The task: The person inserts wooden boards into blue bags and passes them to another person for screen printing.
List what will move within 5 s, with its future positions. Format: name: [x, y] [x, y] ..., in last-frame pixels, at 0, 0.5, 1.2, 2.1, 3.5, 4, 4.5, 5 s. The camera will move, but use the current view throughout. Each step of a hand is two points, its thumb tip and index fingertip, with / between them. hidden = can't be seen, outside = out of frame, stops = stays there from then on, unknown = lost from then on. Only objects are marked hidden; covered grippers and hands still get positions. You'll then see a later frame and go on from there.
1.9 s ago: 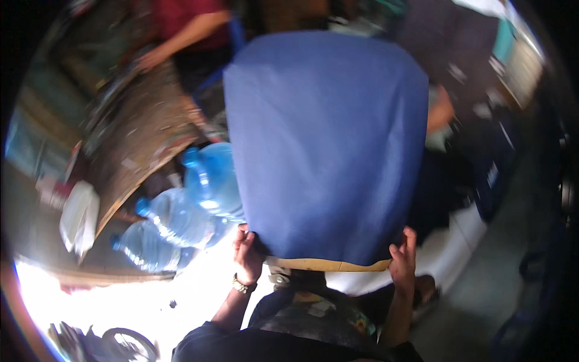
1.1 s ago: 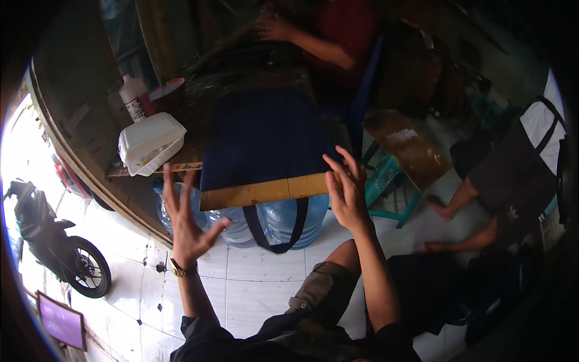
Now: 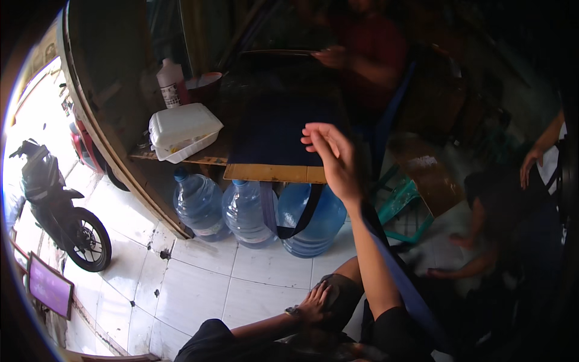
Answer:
navy tote bag: hidden [306, 110] [420, 223] [433, 186] [428, 177] stops
stained brown wooden board: hidden [329, 106] [434, 350] outside outside outside [365, 346] [335, 351]
navy tote bag: hidden hidden hidden [412, 316] [412, 316] [413, 315] [418, 308] [397, 326]
left hand: [333, 313]/[328, 287] [322, 310]/[329, 295] [330, 253]/[351, 248] [406, 161]/[392, 152] [397, 314]/[395, 311] [378, 312]/[374, 312] [386, 300]/[383, 297] [365, 311]/[361, 309]
right hand: [317, 134]/[311, 130] [348, 93]/[338, 98] [450, 335]/[451, 322] outside outside outside outside outside

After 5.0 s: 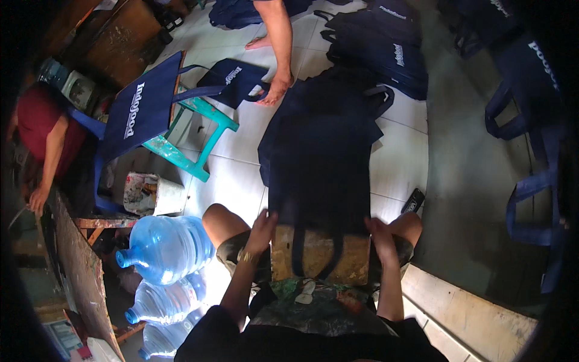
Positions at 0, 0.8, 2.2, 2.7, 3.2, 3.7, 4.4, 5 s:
navy tote bag: hidden hidden hidden hidden hidden [58, 301] [209, 159] [251, 208]
yellow wooden board: hidden hidden hidden hidden hidden [54, 253] [363, 146] [387, 221]
stained brown wooden board: [320, 255] [196, 283] [105, 298] [105, 298] [105, 298] [105, 298] [105, 298] hidden
navy tote bag: [319, 172] [94, 225] [84, 265] stops
left hand: [277, 216]/[277, 215] [145, 333]/[134, 323] [258, 237]/[235, 229] [259, 238]/[236, 230] [260, 231]/[239, 223] [249, 229]/[231, 224] [153, 258]/[162, 229] [195, 209]/[198, 202]
right hand: [369, 220]/[368, 225] [181, 247]/[155, 213] [340, 213]/[342, 213] [331, 219]/[334, 217] [183, 238]/[180, 235] [40, 244]/[57, 245] [349, 181]/[337, 171] [437, 266]/[432, 253]

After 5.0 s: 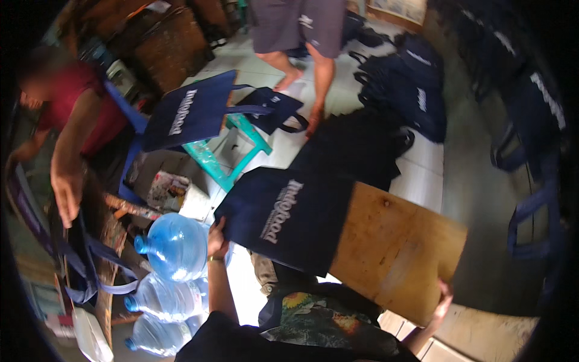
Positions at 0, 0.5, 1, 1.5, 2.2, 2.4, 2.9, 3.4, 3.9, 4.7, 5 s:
navy tote bag: [285, 217] [261, 229] [249, 234] [249, 234] [249, 234] [249, 234] [249, 234] [249, 234] [249, 234] [249, 234] [243, 233]
yellow wooden board: [396, 252] [437, 233] [439, 240] [405, 271] [375, 244] [391, 237] [352, 251] [344, 301] [274, 274] [133, 292] [130, 294]
navy tote bag: [353, 149] [353, 149] [353, 149] [368, 161] [346, 165] [352, 161] [365, 164] [368, 220] [196, 169] [100, 258] [104, 258]
left hand: [223, 218]/[227, 212] [233, 232]/[212, 221] [325, 239]/[332, 227] [339, 199]/[337, 197] [317, 201]/[316, 203] [323, 198]/[325, 198] [328, 187]/[330, 188] [300, 267]/[300, 261] [201, 290]/[191, 275] [111, 336]/[105, 327] [109, 329]/[104, 319]
right hand: [442, 285]/[437, 276] [461, 268]/[460, 260] [459, 274]/[457, 268] [449, 293]/[449, 282] [401, 265]/[399, 260] [403, 264]/[402, 257] [426, 220]/[423, 221] [390, 298]/[391, 291] [338, 231]/[335, 182] [299, 245]/[301, 266] [297, 235]/[291, 237]

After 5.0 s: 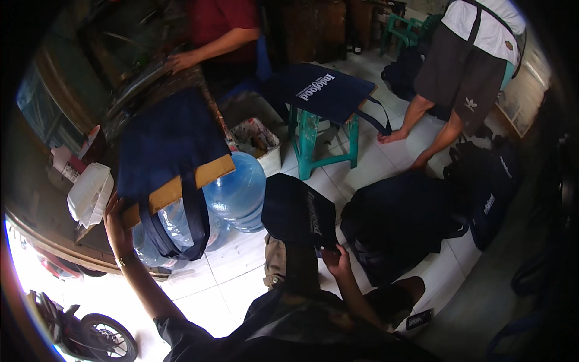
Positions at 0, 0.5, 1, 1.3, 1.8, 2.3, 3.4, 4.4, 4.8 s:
navy tote bag: [300, 213] [300, 215] [357, 207] [404, 237] [418, 263] [410, 266] [396, 261] [392, 236] [377, 155]
yellow wooden board: [179, 187] [167, 184] [174, 176] stops
navy tote bag: hidden hidden hidden hidden [196, 159] [196, 159] [196, 159] [198, 167] [191, 171]
navy tote bag: [170, 143] [166, 138] [178, 131] stops
left hand: [120, 201]/[121, 189] [122, 192]/[122, 183] [136, 187]/[126, 178] [303, 223]/[303, 215] [383, 230]/[390, 234] [376, 238]/[380, 241] [367, 235]/[370, 236] [261, 199]/[259, 187] [236, 208]/[228, 199]
right hand: [337, 245]/[330, 244] [357, 214]/[355, 219] [391, 212]/[406, 201] [438, 226]/[460, 211] [456, 269]/[475, 251] [437, 275]/[442, 266] [423, 279]/[423, 272] [454, 213]/[450, 214] [459, 129]/[454, 128]

